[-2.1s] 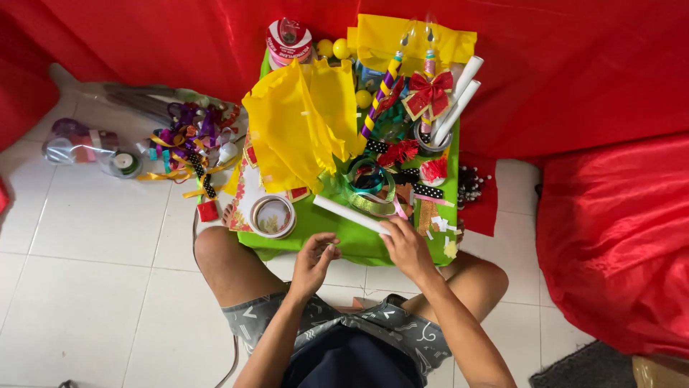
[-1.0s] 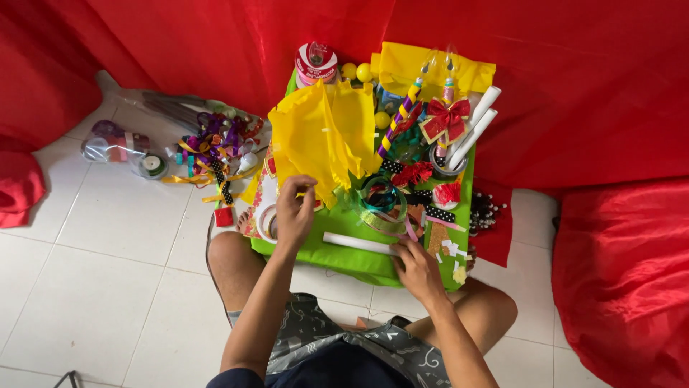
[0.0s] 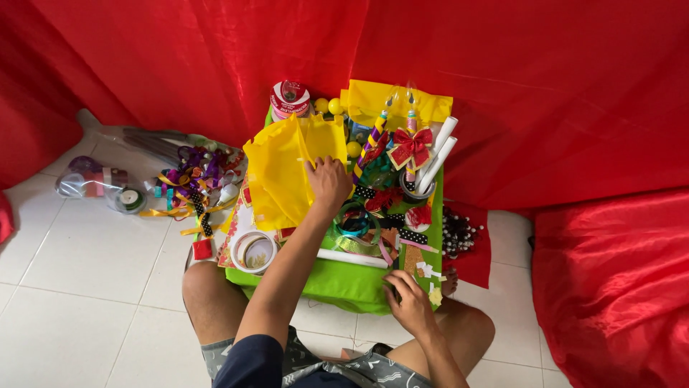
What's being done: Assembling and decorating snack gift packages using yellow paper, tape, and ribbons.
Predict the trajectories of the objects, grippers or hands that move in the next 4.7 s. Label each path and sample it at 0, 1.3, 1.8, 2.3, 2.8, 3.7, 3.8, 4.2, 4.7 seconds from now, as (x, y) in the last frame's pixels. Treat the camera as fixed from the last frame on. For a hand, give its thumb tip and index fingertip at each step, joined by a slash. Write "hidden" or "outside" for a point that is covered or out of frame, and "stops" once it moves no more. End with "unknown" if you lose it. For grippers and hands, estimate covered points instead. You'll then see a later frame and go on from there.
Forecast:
small yellow paper sheet: (325, 145) (355, 320) (354, 315) (343, 320) (338, 318) (320, 307) (312, 312) (304, 310) (314, 310)
left hand: (346, 172)/(335, 172) (335, 308)/(329, 307) (334, 304)/(328, 307) (333, 298)/(328, 301) (333, 291)/(329, 293) (317, 290)/(318, 297) (304, 296)/(305, 301) (297, 292)/(298, 298) (310, 290)/(311, 299)
right hand: (384, 288)/(385, 278) (356, 296)/(346, 281) (352, 296)/(345, 277) (351, 301)/(342, 278) (350, 297)/(347, 293) (406, 282)/(402, 274) (433, 287)/(427, 278) (434, 297)/(436, 295) (431, 292)/(441, 275)

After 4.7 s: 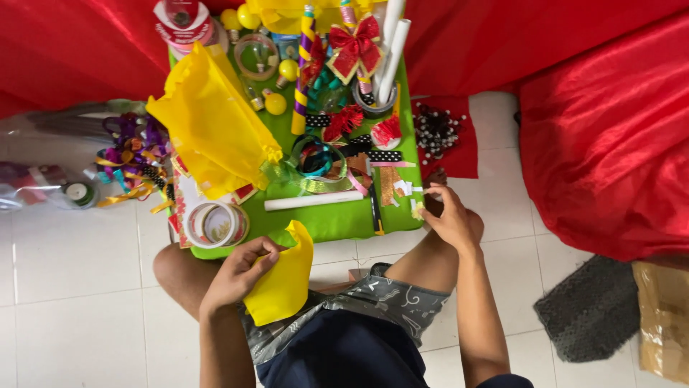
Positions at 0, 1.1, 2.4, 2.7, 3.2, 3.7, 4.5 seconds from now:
white paper tube: (313, 200) (313, 200) (313, 200) (313, 200) (314, 199) (325, 217) (316, 212)
small yellow paper sheet: (282, 278) (288, 256) (300, 238) (309, 237) (304, 240) (295, 241) (295, 241)
left hand: (276, 255)/(280, 264) (344, 279)/(339, 284) (272, 259)/(276, 251) (289, 204)/(296, 197) (285, 202)/(293, 195) (293, 226)/(295, 213) (296, 220)/(293, 208)
right hand: (420, 213)/(428, 192) (355, 222)/(352, 201) (381, 232)/(388, 220) (376, 232)/(386, 224) (378, 231)/(365, 219) (369, 231)/(372, 210) (340, 214)/(333, 202)

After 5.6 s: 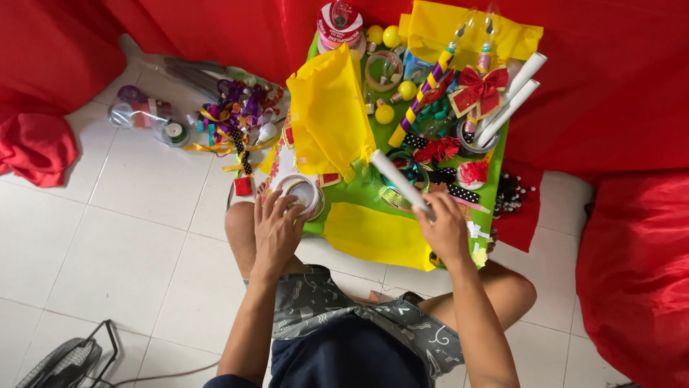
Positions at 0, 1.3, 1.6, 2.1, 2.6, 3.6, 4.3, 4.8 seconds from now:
white paper tube: (402, 184) (441, 186) stops
white tape roll: (297, 195) (370, 238) (391, 228) (381, 252) (392, 252) (400, 247) (404, 261) (409, 259)
left hand: (311, 214)/(302, 208) (343, 235)/(351, 238) (369, 240)/(353, 209) (397, 290)/(379, 218) (389, 280)/(381, 229) (387, 278)/(381, 246) (383, 290)/(398, 270) (380, 271)/(392, 268)
right hand: (417, 208)/(421, 198) (376, 263)/(377, 244) (390, 248)/(397, 235) (390, 295)/(403, 232) (407, 255)/(409, 233) (404, 281)/(422, 262) (417, 257)/(408, 248) (423, 261)/(415, 252)

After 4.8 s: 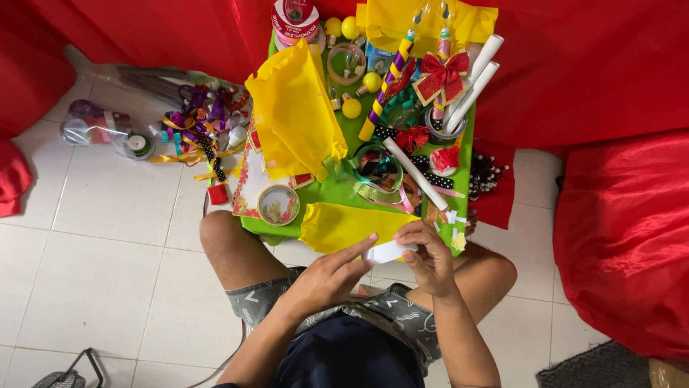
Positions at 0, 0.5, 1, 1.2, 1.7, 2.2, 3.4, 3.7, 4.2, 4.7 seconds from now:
white tape roll: (391, 252) (389, 243) (391, 254) (385, 252) (343, 213) (353, 211) (353, 215) (356, 217) (362, 224) (363, 225)
black craft knife: hidden hidden hidden hidden (414, 233) (420, 239) (408, 245) (405, 254) (400, 259) (398, 258)
left hand: (362, 267)/(374, 263) (361, 245)/(374, 230) (366, 255)/(376, 251) (363, 253)/(373, 253) (332, 222)/(339, 214) (343, 227)/(349, 216) (359, 237)/(353, 219) (361, 245)/(355, 224) (364, 256)/(360, 233) (367, 256)/(363, 233)
right hand: (406, 252)/(397, 243) (389, 258)/(395, 248) (394, 262)/(397, 252) (396, 257)/(397, 247) (414, 244)/(421, 237) (419, 260)/(426, 247) (408, 257)/(405, 247) (417, 264)/(412, 253) (414, 267)/(407, 257) (407, 268)/(402, 256)

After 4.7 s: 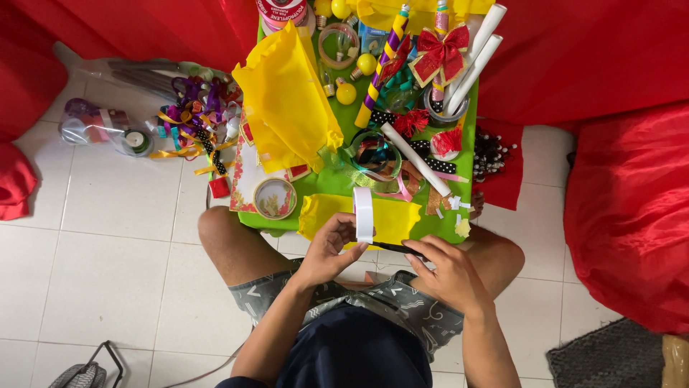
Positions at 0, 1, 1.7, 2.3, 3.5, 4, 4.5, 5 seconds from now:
black craft knife: (399, 249) (398, 247) (393, 246) (391, 245) (390, 244) stops
right hand: (409, 259)/(404, 246) (406, 255)/(401, 243) (399, 253)/(393, 241) (396, 251)/(391, 241) (395, 248)/(390, 236) stops

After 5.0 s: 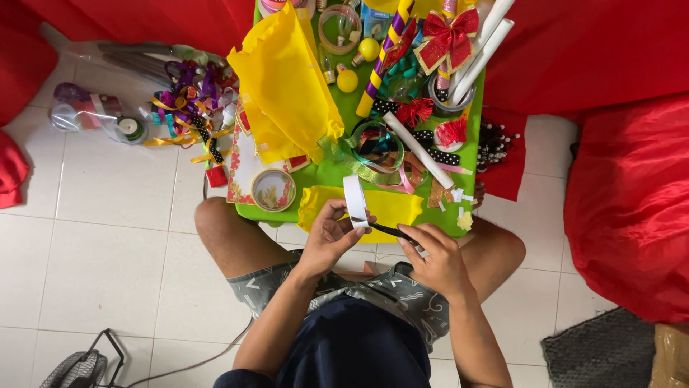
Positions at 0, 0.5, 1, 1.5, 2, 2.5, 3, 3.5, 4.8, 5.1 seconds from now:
small yellow paper sheet: (366, 213) (366, 213) (366, 213) (366, 213) (366, 213) (366, 213) (366, 213) (382, 222) stops
white tape roll: (355, 202) (347, 200) (333, 197) (361, 209) (373, 221) (325, 175) (312, 165) stops
black craft knife: (392, 232) (440, 199) (465, 195) (454, 193) stops
small white tape piece: (360, 224) (352, 223) (334, 219) (361, 232) (376, 242) (396, 216) (387, 227) (399, 222) (388, 202) (386, 202)
left hand: (365, 232)/(356, 206) (355, 229)/(346, 203) (335, 224)/(331, 198) (363, 239)/(361, 213) (376, 252)/(376, 225) (333, 200)/(340, 188) (312, 184)/(322, 177) (367, 226)/(381, 219) (370, 222)/(375, 208) (369, 222)/(375, 209)
right hand: (400, 237)/(398, 224) (435, 208)/(446, 198) (459, 202)/(465, 200) (410, 227)/(413, 217) (385, 239)/(376, 240) (394, 234)/(398, 213) (400, 238)/(389, 224) (399, 251)/(404, 222) (393, 205)/(394, 204) (393, 206)/(393, 205)

